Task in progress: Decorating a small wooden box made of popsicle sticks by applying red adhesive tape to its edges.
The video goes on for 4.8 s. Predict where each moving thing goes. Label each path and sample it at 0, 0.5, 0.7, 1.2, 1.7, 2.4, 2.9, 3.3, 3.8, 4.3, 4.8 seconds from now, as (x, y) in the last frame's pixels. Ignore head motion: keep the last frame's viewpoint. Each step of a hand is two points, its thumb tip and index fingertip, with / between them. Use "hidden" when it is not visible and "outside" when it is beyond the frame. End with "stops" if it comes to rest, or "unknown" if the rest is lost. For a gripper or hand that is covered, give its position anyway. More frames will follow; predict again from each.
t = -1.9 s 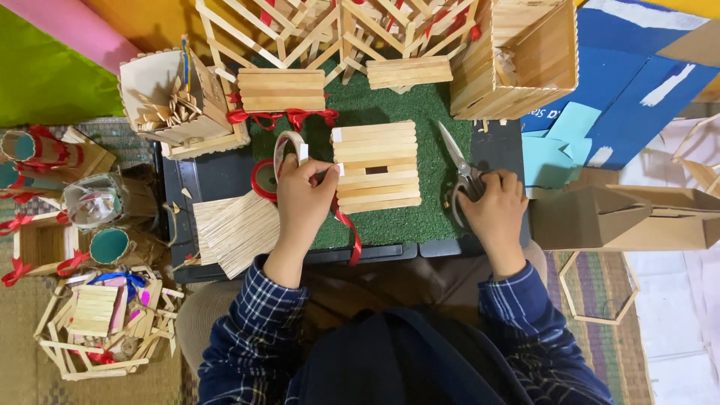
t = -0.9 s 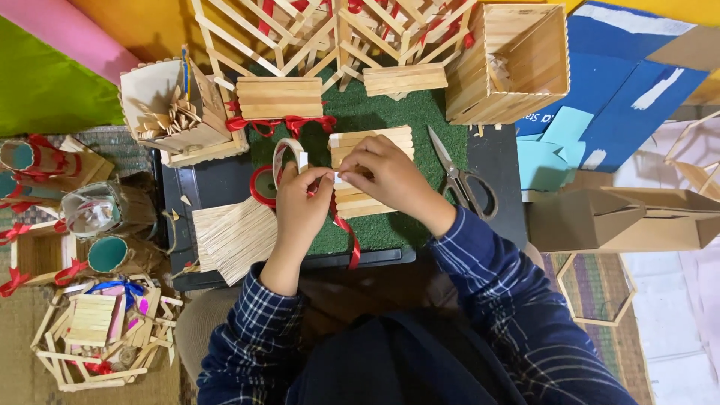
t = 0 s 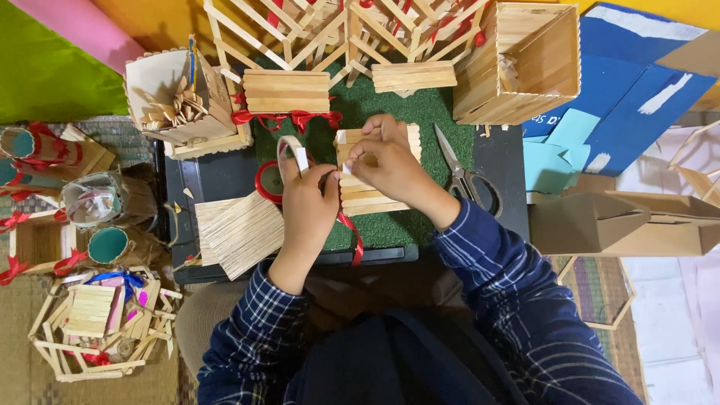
gray-handled scissors: (459, 173) (459, 173) (459, 173) (459, 173) (459, 173) (459, 173) (459, 173) (459, 173) (458, 176) (471, 174) (416, 179)
white tape roll: (292, 160) (286, 161) (286, 161) (285, 160) (284, 161) (284, 161) (284, 162) (282, 160) (286, 162) (291, 149) (311, 151)
left hand: (336, 169)/(333, 163) (333, 172)/(334, 170) (334, 173)/(334, 171) (336, 174)/(335, 172) (333, 172)/(335, 172) (338, 178)/(335, 175) (338, 177)/(336, 175) (340, 174)/(334, 180) (319, 170)/(325, 158) (312, 169)/(305, 145) (343, 183)/(351, 161)
right hand: (353, 166)/(352, 163) (348, 171)/(351, 168) (348, 170)/(351, 167) (348, 173)/(352, 169) (347, 172)/(351, 169) (348, 172)/(353, 169) (350, 166)/(356, 151) (434, 156)/(437, 148) (454, 206)/(481, 192) (467, 197)/(481, 183) (410, 199)/(419, 185)

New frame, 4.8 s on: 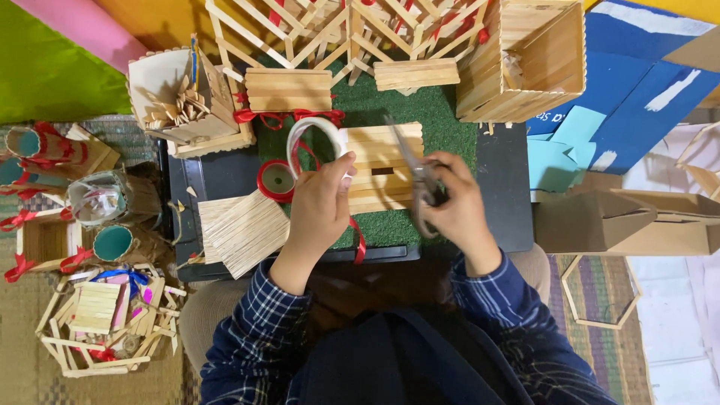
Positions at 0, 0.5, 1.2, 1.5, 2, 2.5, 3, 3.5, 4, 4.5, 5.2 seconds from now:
gray-handled scissors: (420, 175) (370, 164) (384, 157) (429, 156) (429, 156) (432, 156) (435, 203) (412, 208) (404, 210) (404, 211) (405, 220)
white tape roll: (315, 147) (331, 155) (322, 165) (324, 170) (324, 174) (324, 173) (320, 164) (321, 190) (327, 199) (326, 200) (310, 175)
small white tape piece: hidden hidden hidden hidden hidden hidden hidden hidden hidden (362, 175) (349, 191)
left hand: (347, 180)/(355, 157) (351, 189)/(358, 159) (343, 177)/(344, 171) (367, 193)/(338, 167) (370, 193)/(340, 169) (359, 183)/(340, 166) (312, 167)/(324, 158) (330, 180)/(338, 179) (342, 190)/(349, 191) (343, 192)/(350, 191) (339, 191)/(340, 190)
right hand: (414, 196)/(423, 182) (371, 177)/(380, 167) (370, 173)/(384, 165) (411, 179)/(436, 173) (399, 192)/(430, 184) (401, 187)/(427, 182) (415, 239)/(441, 213) (402, 254)/(426, 217) (397, 256)/(417, 219) (396, 256)/(416, 220) (420, 244)/(426, 218)

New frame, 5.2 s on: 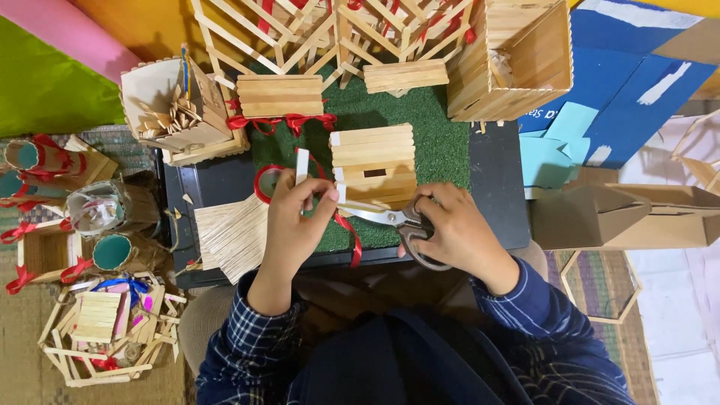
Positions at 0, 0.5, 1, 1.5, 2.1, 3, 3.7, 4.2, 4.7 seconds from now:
gray-handled scissors: (398, 219) (464, 164) (442, 167) stops
white tape roll: (302, 178) (285, 168) (298, 169) (313, 176) (309, 175) (311, 183) stops
small white tape piece: (341, 192) (324, 174) (338, 186) (349, 195) (358, 190) (343, 209) stops
left hand: (331, 192)/(333, 191) (311, 182)/(320, 175) (316, 190)/(335, 184) (323, 195)/(347, 191) (330, 199)/(330, 175) (334, 208)/(331, 205) stops
right hand: (414, 243)/(419, 217) (453, 187)/(473, 179) (445, 174)/(458, 164) (356, 192)/(351, 184) (364, 189)/(360, 190) (341, 202)/(351, 199) stops

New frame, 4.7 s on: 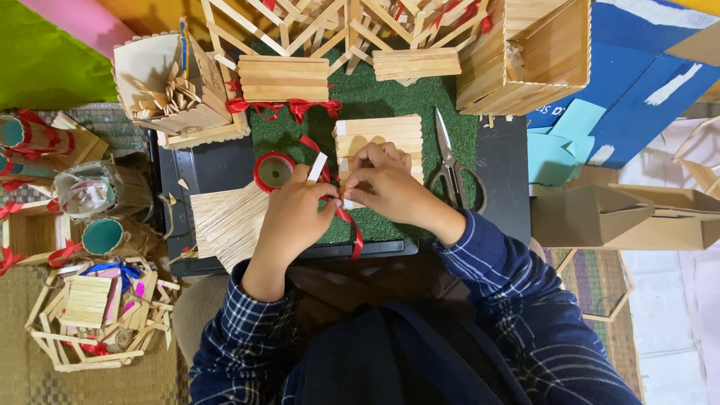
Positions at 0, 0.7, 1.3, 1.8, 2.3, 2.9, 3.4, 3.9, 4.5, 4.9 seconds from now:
gray-handled scissors: (449, 162) (449, 162) (449, 162) (449, 162) (449, 162) (449, 163) (482, 172) (412, 202) (404, 208) (401, 210)
white tape roll: (315, 173) (315, 173) (317, 172) (315, 172) (313, 171) (310, 155) (321, 146) (334, 152) (345, 163) (345, 164)
left hand: (336, 204)/(334, 199) (341, 206)/(336, 199) (344, 206)/(336, 200) (344, 205)/(336, 200) (345, 205)/(337, 194) (314, 172)/(312, 130) (327, 172)/(327, 146) (325, 179)/(313, 137) (338, 197)/(325, 153) (340, 198)/(326, 155)
right hand: (347, 197)/(354, 194) (345, 196)/(353, 193) (348, 198)/(356, 192) (350, 197)/(354, 191) (367, 183)/(371, 171) (437, 189)/(466, 176) (455, 181)/(475, 176) (394, 237)/(422, 207) (386, 250)/(422, 209) (390, 249)/(422, 214)

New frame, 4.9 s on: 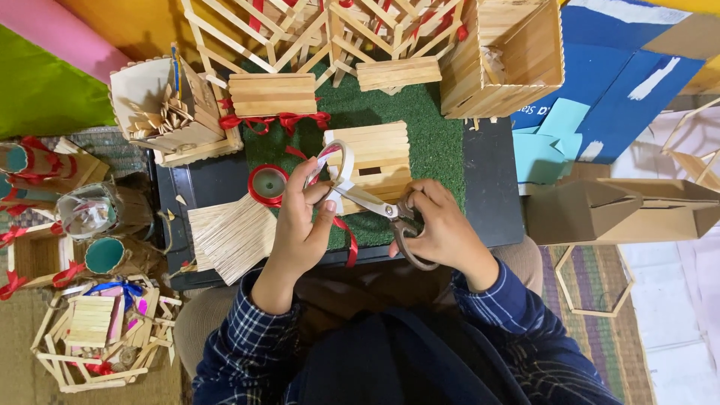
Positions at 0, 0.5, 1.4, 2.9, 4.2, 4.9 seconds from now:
gray-handled scissors: (391, 211) (395, 211) (422, 199) (429, 174) stops
white tape roll: (333, 169) (333, 169) (288, 156) (296, 166) stops
small white tape piece: hidden (334, 190) (321, 185) hidden (400, 125) (400, 124)
left hand: (330, 202)/(314, 162) (332, 199)/(322, 179) (311, 183)/(317, 181) (338, 183)/(338, 162) (348, 183)/(338, 162) (348, 181)/(339, 161)
right hand: (384, 250)/(413, 214) (389, 243)/(412, 215) (416, 212)/(437, 201) (402, 165)/(400, 163) (399, 126)/(405, 107) (403, 125)/(404, 110)

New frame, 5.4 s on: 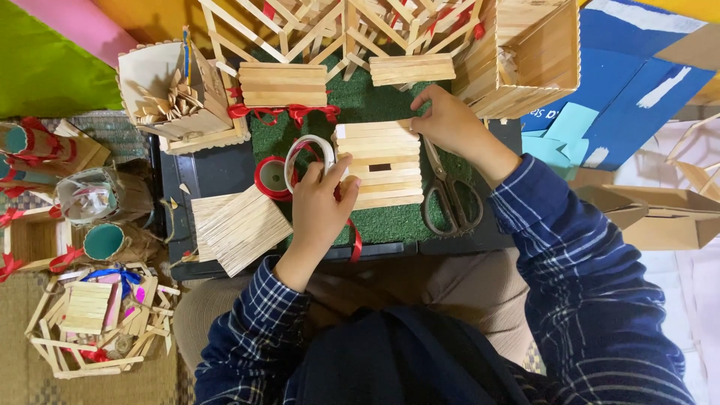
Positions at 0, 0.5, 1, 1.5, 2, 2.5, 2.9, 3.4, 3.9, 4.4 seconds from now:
gray-handled scissors: (440, 175) (440, 175) (440, 175) (440, 175) (440, 175) (440, 175) (439, 178) (470, 172) (427, 197) (387, 194)
white tape roll: (309, 162) (310, 163) (310, 162) (310, 162) (309, 162) (308, 157) (318, 152) (319, 158) (337, 168) (341, 182)
left hand: (357, 179)/(349, 158) (358, 180)/(350, 158) (357, 180)/(349, 157) (356, 180)/(348, 157) (355, 180)/(347, 157) (326, 172)/(326, 143) (334, 175)/(332, 151) (337, 178)/(325, 163) (350, 191)/(356, 173) (361, 215)/(371, 187)
right hand: (410, 127)/(412, 113) (410, 126)/(420, 111) (413, 123)/(423, 115) (409, 127)/(403, 120) (411, 129)/(409, 116) (441, 192)/(448, 179) (435, 211)/(464, 194) (465, 202)/(477, 185) (409, 214)/(417, 200) (383, 206)/(397, 195)

